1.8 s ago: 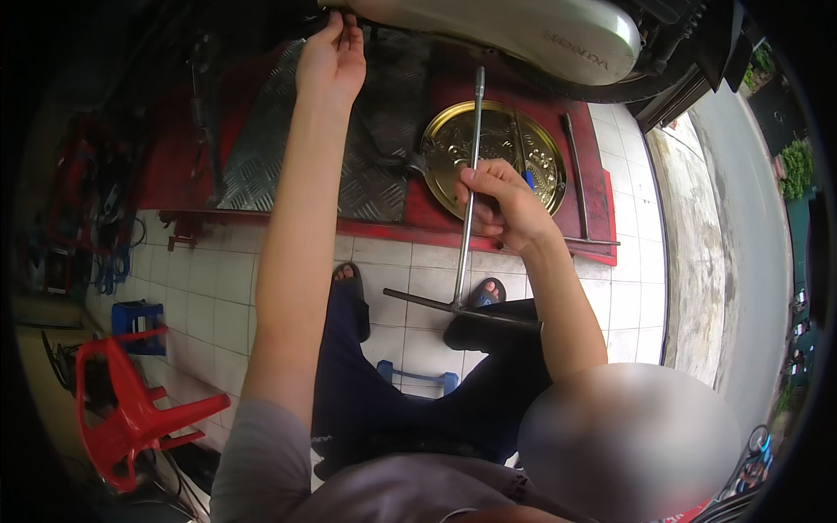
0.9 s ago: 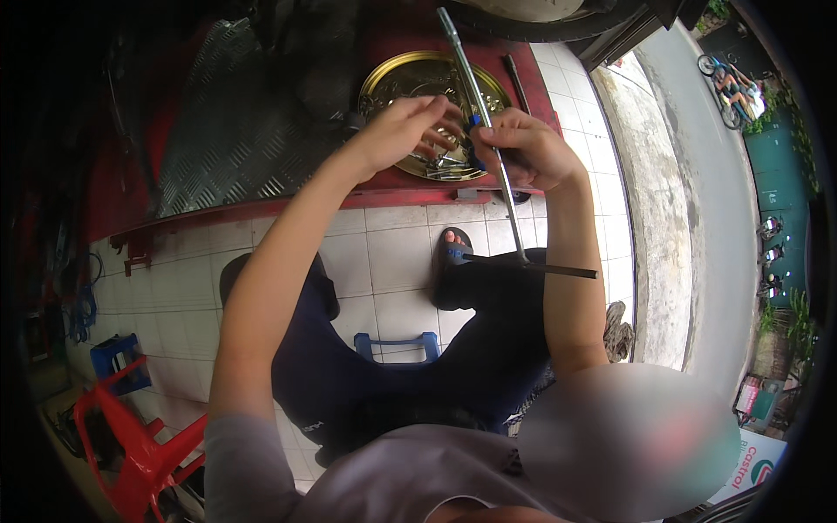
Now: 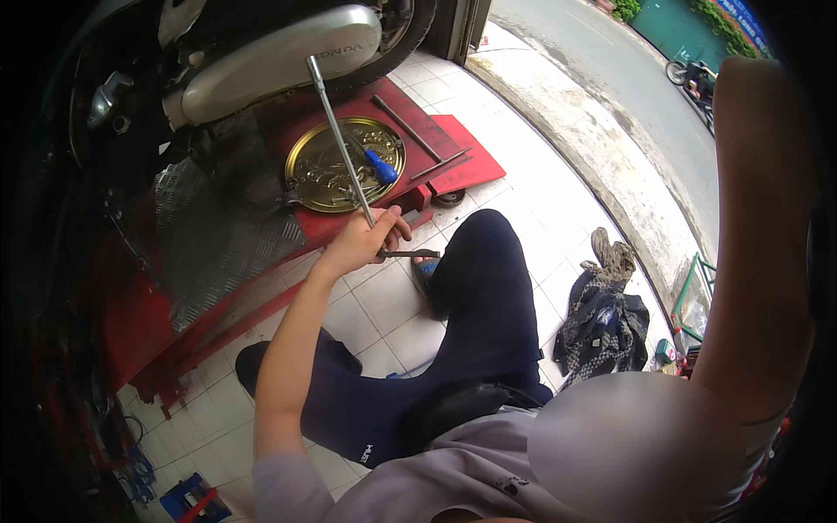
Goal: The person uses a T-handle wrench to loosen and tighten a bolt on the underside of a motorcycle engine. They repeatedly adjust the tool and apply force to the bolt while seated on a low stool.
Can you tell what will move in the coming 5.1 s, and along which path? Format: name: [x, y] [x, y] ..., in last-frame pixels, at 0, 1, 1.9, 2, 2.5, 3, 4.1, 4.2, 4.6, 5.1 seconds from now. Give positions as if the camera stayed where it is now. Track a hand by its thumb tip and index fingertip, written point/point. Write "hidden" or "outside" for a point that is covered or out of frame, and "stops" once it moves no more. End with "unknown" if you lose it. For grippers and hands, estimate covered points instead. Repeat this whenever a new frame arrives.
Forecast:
T-handle socket wrench with chrome shaft: [349, 167] [316, 174] [439, 141] [447, 130] [437, 137] [381, 177] [393, 158] [420, 133] [408, 153] [384, 162]
small steel bolt: hidden hidden hidden hidden [355, 197] [290, 158] [274, 166] [279, 157] [280, 109] [276, 107]
left hand: [395, 207]/[404, 238] [341, 209]/[349, 236] [315, 164]/[317, 164] [309, 173]/[308, 169] [350, 200]/[351, 190] [293, 165]/[292, 160] [269, 167]/[274, 167] [270, 156]/[276, 156] [270, 113]/[278, 110] [267, 111]/[277, 106]

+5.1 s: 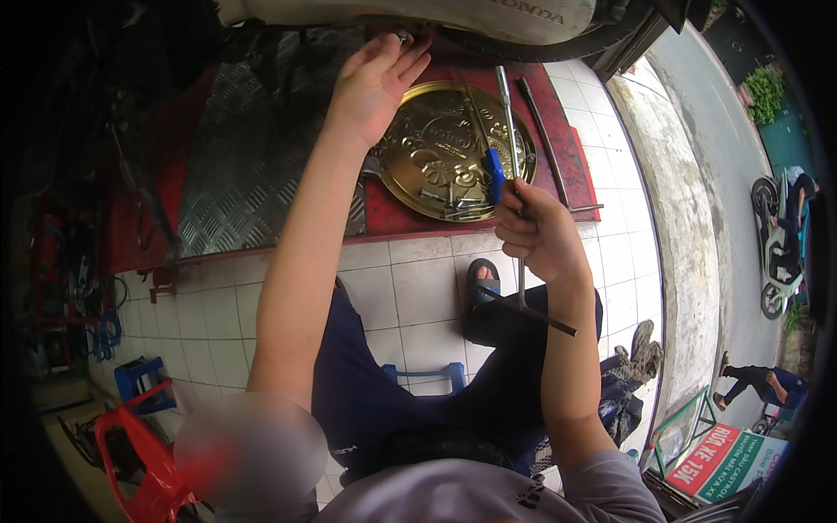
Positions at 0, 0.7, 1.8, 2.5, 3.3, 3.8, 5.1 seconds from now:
T-handle socket wrench with chrome shaft: [517, 190] [484, 203] [474, 171] [468, 177] [480, 160] [471, 168] [463, 149]
small steel bolt: [403, 38] [423, 88] [432, 35] [434, 34] hidden hidden hidden
left hand: [387, 37]/[405, 37] [422, 93]/[431, 89] [422, 49]/[427, 47] [426, 40]/[427, 37] [442, 45]/[464, 51] [444, 49]/[453, 63] [445, 117]/[468, 115]
right hand: [519, 179]/[521, 206] [485, 207]/[485, 233] [471, 168]/[458, 191] [464, 152]/[452, 171] [471, 106]/[470, 115] [484, 166]/[452, 187] [494, 292]/[522, 250]

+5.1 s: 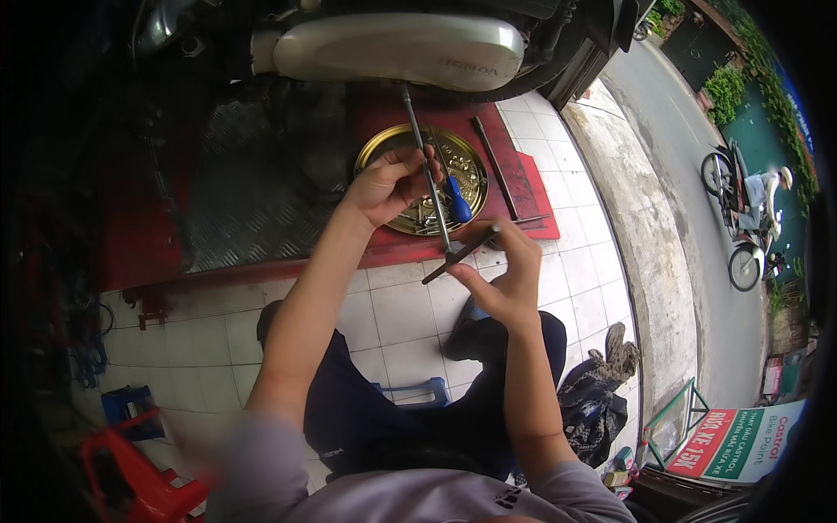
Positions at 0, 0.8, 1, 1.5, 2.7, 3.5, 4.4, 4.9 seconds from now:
T-handle socket wrench with chrome shaft: [429, 173] [451, 173] [452, 171] [448, 169] [450, 173] [452, 171] [442, 171] [463, 166]
left hand: [416, 151]/[432, 150] [440, 160]/[456, 160] [439, 153]/[455, 156] [430, 142]/[449, 145] [436, 142]/[452, 145] [434, 145]/[454, 143] [435, 142]/[450, 145] [452, 146]/[471, 156]
right hand: [456, 268]/[474, 238] [450, 293]/[454, 253] [484, 282]/[498, 230] [479, 314]/[479, 246] [451, 314]/[455, 241] [477, 288]/[495, 229] [476, 261]/[470, 234] [470, 257]/[471, 235]

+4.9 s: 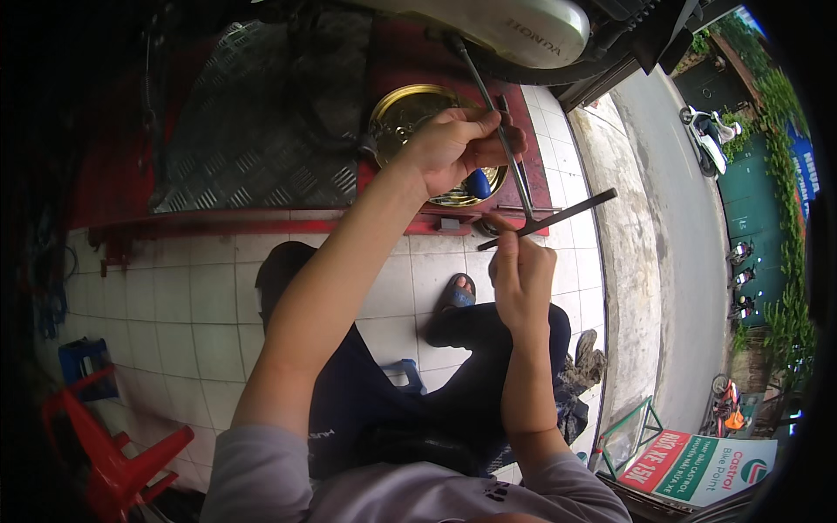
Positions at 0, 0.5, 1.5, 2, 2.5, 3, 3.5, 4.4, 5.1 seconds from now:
T-handle socket wrench with chrome shaft: [502, 135] [477, 138] [490, 132] [493, 132] [490, 133] [548, 178] [533, 182] [458, 153] [428, 154]
small steel bolt: hidden hidden hidden hidden hidden hidden [424, 149] [361, 64] [323, 61]
left hand: [494, 111]/[511, 127] [472, 102]/[483, 112] [480, 109]/[501, 122] [492, 115]/[505, 128] [486, 113]/[499, 125] [431, 144]/[435, 135] [417, 152]/[420, 145] [367, 70]/[373, 68] [332, 71]/[338, 68]
right hand: [493, 234]/[495, 211] [494, 269]/[507, 216] [460, 242]/[453, 239] [522, 193]/[499, 202] [508, 201]/[483, 194] [584, 228]/[563, 216] [576, 236]/[562, 226] [528, 223]/[515, 219] [489, 216]/[473, 206]

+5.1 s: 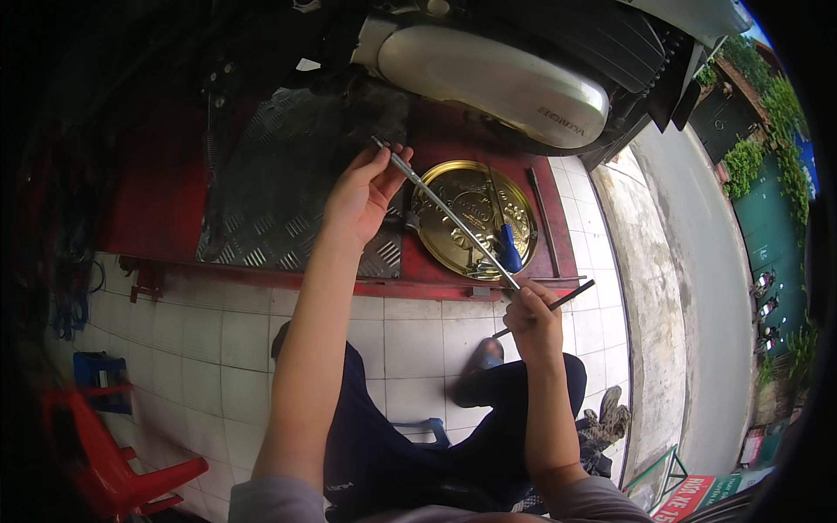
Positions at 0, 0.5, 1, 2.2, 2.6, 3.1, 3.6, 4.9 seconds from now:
T-handle socket wrench with chrome shaft: [471, 235] [455, 251] [471, 236] [472, 231] [469, 213] [444, 215] [410, 211] [414, 208]
small steel bolt: [377, 141] [387, 138] [434, 108] hidden hidden hidden hidden hidden
left hand: [384, 151]/[389, 148] [392, 148]/[398, 151] [446, 117]/[446, 120] [441, 110]/[445, 112] [446, 117]/[456, 128] [445, 128]/[448, 137] [362, 176]/[358, 157] [430, 353]/[396, 284]
right hand: [523, 291]/[509, 282] [490, 324]/[479, 291] [477, 318]/[477, 273] [477, 299]/[479, 263] [466, 285]/[476, 235] [436, 243]/[427, 255] [402, 221]/[395, 241] [411, 176]/[395, 189]

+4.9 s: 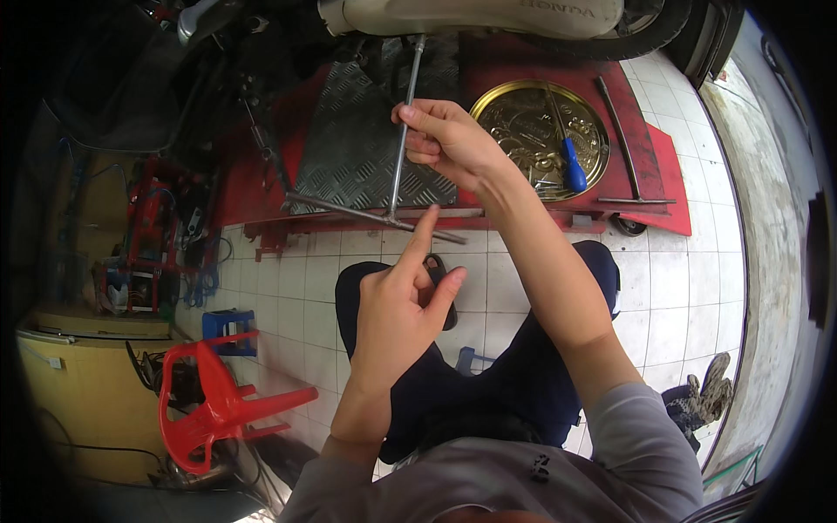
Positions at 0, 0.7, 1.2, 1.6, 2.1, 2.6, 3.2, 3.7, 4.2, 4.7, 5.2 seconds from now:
T-handle socket wrench with chrome shaft: [403, 137] [399, 140] [396, 136] [397, 137] [411, 139] [399, 141] [403, 135] [403, 141] [408, 137] [402, 132] [457, 154]
left hand: [441, 273]/[394, 207] [436, 257]/[381, 197] [429, 264]/[385, 208] [421, 260]/[350, 206] [428, 234]/[409, 191] [429, 241]/[391, 206] [388, 237]/[359, 215] [457, 230]/[445, 189] [450, 246]/[401, 184] [381, 209]/[416, 171] [345, 162]/[345, 135]
right hand: [399, 110]/[392, 125] [400, 107]/[393, 121] [395, 111]/[389, 126] [400, 106]/[393, 122] [410, 105]/[405, 122] [406, 96]/[396, 114] [408, 90]/[398, 102] [401, 117]/[398, 137] [407, 108]/[407, 128] [403, 101]/[402, 122] [450, 120]/[461, 146]

